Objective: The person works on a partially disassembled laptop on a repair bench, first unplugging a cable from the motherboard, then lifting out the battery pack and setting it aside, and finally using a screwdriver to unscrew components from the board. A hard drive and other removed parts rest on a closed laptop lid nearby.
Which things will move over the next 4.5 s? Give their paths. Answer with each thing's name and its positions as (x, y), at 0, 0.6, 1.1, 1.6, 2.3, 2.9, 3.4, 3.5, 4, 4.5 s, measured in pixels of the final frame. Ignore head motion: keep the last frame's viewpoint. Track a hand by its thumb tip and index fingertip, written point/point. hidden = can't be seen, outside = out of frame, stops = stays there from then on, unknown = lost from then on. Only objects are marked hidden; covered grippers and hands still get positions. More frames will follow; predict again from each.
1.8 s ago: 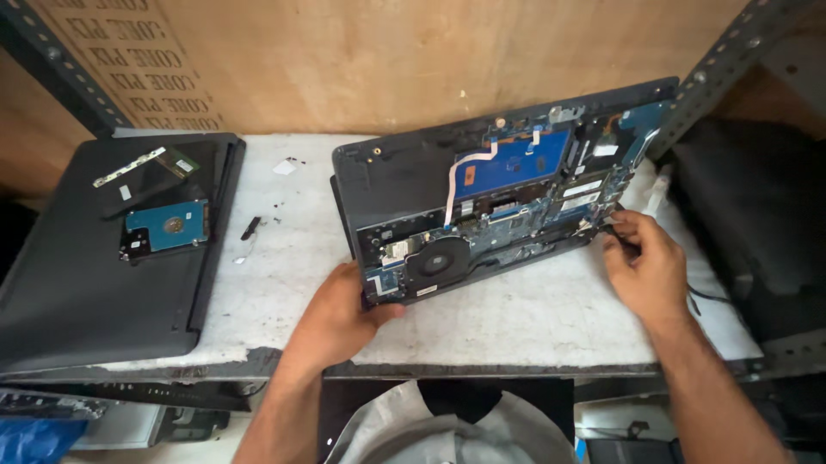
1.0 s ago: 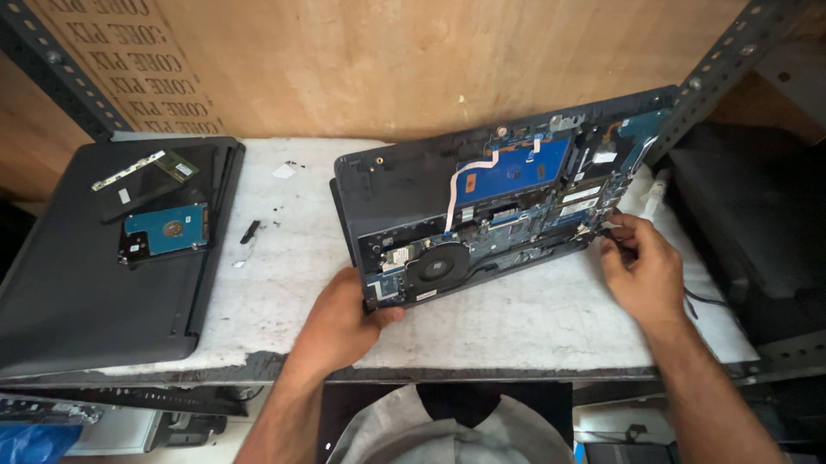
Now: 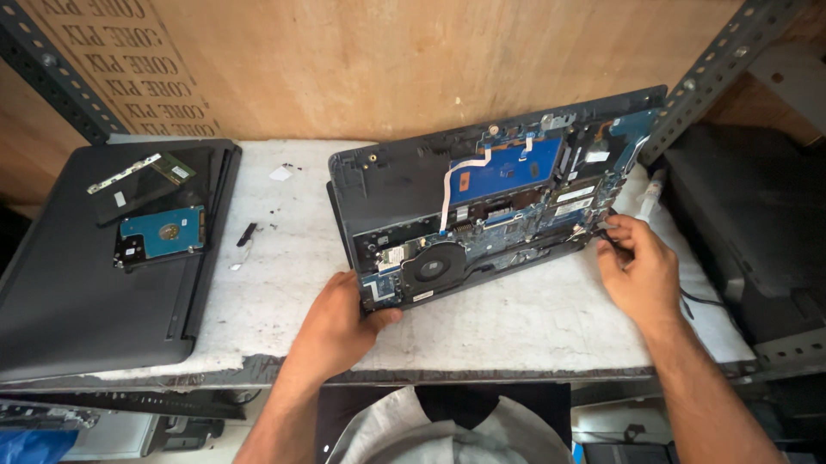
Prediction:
laptop with exposed motherboard: (492, 205) (492, 207) (495, 207) (495, 209) (495, 207) (489, 210) (469, 213) (465, 214) (448, 216) (455, 215)
left hand: (397, 316)/(384, 294) (399, 319)/(386, 290) (409, 315)/(398, 284) (407, 319)/(396, 293) (403, 317)/(395, 287) (330, 282)/(359, 294) (295, 323)/(346, 250) (288, 330)/(340, 247) (285, 342)/(322, 241) (288, 336)/(326, 240)
right hand: (600, 242)/(611, 219) (601, 244)/(613, 221) (609, 244)/(621, 222) (613, 245)/(624, 226) (607, 242)/(615, 236) (600, 239)/(608, 236) (593, 237)/(602, 237) stops

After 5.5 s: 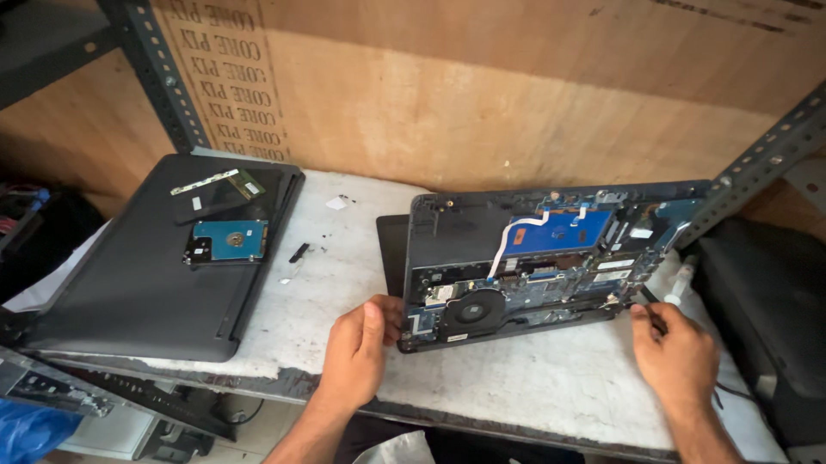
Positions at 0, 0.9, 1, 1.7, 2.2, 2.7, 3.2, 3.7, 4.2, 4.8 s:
laptop with exposed motherboard: (542, 266) (538, 269) (537, 270) (528, 267) (510, 267) (498, 259) (507, 260) (514, 261) (515, 263) (524, 269)
black power cable: (652, 318) (646, 312) (648, 315) (656, 319) (669, 324) (673, 327) (678, 325) (683, 327) (670, 317) (668, 317)
left hand: (375, 301)/(406, 313) (399, 307)/(412, 328) (400, 309)/(413, 330) (403, 314)/(415, 318) (386, 320)/(401, 320) (380, 329)/(387, 321) (374, 347)/(402, 306) (397, 349)/(405, 298) stops
right hand: (635, 308)/(646, 312) (658, 307)/(663, 313) (664, 307)/(667, 310) (672, 316)/(674, 312) (695, 323)/(693, 310) (691, 331)/(693, 315) (687, 329)/(689, 310) (680, 333)/(688, 315) (680, 318)/(693, 305) (686, 314)/(686, 295)

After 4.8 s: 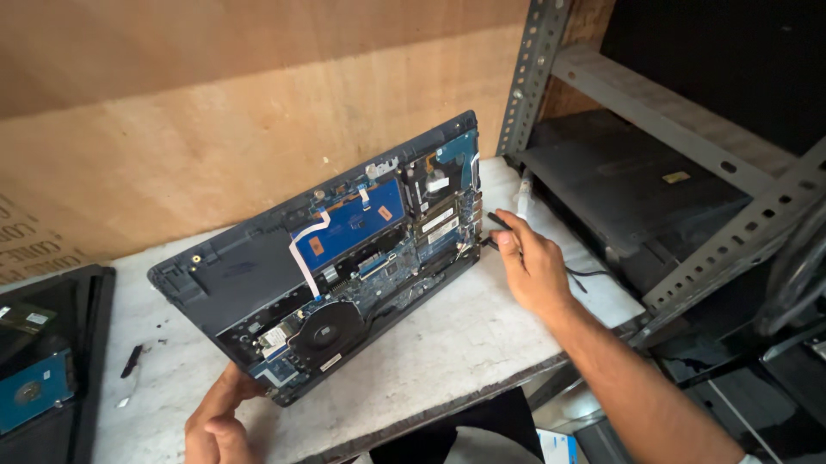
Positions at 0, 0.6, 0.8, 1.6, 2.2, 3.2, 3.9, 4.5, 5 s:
laptop with exposed motherboard: (348, 262) (344, 268) (340, 265) (307, 266) (312, 273) (332, 248) (367, 273) (401, 273) (413, 269)
black power cable: (492, 242) (483, 247) (479, 248) (465, 246) (468, 250) (487, 239) (515, 245) hidden hidden
left hand: (217, 427)/(235, 356) (201, 428)/(227, 361) (198, 422)/(233, 360) (172, 416)/(207, 354) (176, 426)/(216, 360) (244, 235)/(215, 204) (362, 353)/(323, 295) (380, 381)/(385, 378) (378, 413)/(389, 407)
right hand: (501, 234)/(500, 214) (490, 237)/(486, 226) (488, 238)/(483, 228) (472, 236)/(472, 225) (474, 241)/(473, 232) (496, 231)/(496, 220) (503, 251)/(503, 237) (526, 242)/(513, 227) (545, 234)/(528, 223)

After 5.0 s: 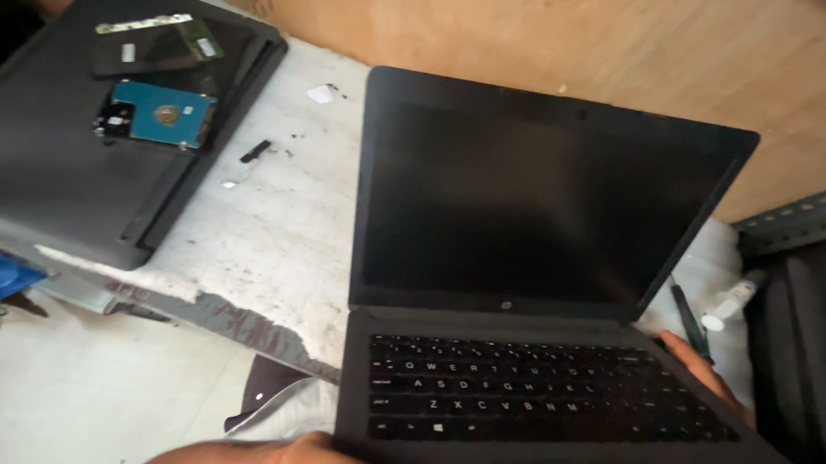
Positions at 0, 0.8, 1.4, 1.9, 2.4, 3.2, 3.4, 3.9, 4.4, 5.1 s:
laptop with exposed motherboard: (516, 299) (524, 290) (523, 402) (560, 371) (544, 343) (472, 315) (487, 316) (534, 253) (527, 255) (498, 233)
black power cable: hidden hidden (687, 424) (695, 435) (683, 388) (660, 427) (687, 458) (638, 460) stops
left hand: outside outside outside (307, 228)/(415, 184) (343, 162)/(401, 148) (326, 139)/(362, 125) (335, 142)/(374, 123) (326, 147)/(336, 106) (326, 121)/(333, 86) (357, 94)/(354, 78)
right hand: (675, 369)/(663, 334) (649, 340)/(644, 331) (650, 380)/(682, 361) (670, 383)/(688, 356) (651, 347)/(645, 340) (660, 342)/(643, 333) (664, 347)/(651, 340) (715, 336)/(706, 312) (695, 349)/(695, 324) (648, 299)/(642, 286)

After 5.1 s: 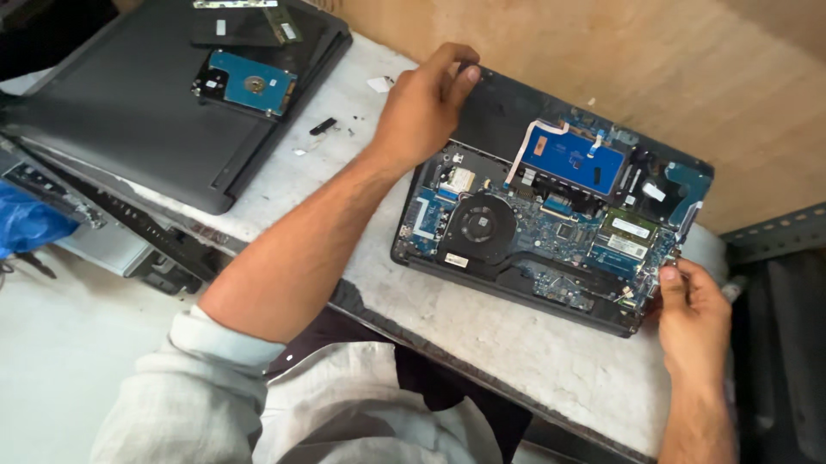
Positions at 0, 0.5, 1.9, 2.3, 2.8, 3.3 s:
laptop with exposed motherboard: (555, 202) (533, 219) (518, 248) (510, 238) stops
left hand: (475, 74)/(472, 62) (460, 99)/(453, 97) (437, 125)/(436, 127) (463, 131)/(467, 113) unknown
right hand: (666, 271)/(661, 262) (646, 268)/(642, 267) (625, 278)/(633, 290) (630, 280)/(637, 292) (641, 276)/(648, 286) (633, 272)/(641, 281)

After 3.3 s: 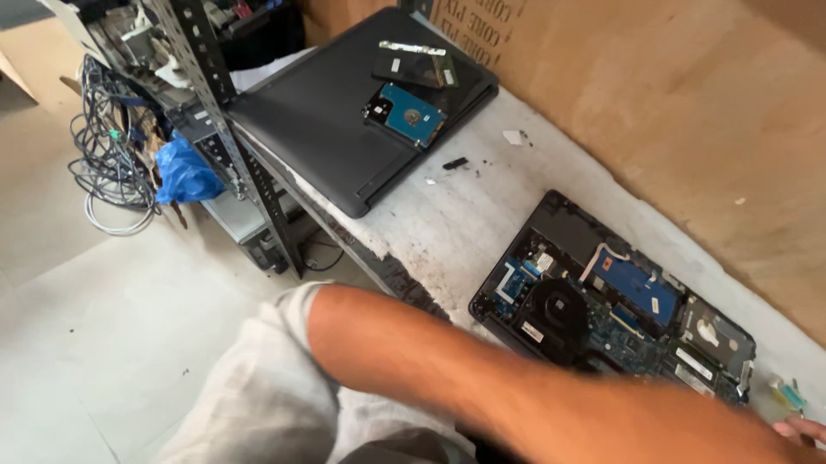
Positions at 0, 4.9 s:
flat black battery pack: (447, 97) (430, 98)
left hand: outside (424, 96)/(396, 49)
right hand: (745, 408)/(753, 423) (758, 401)/(776, 409)

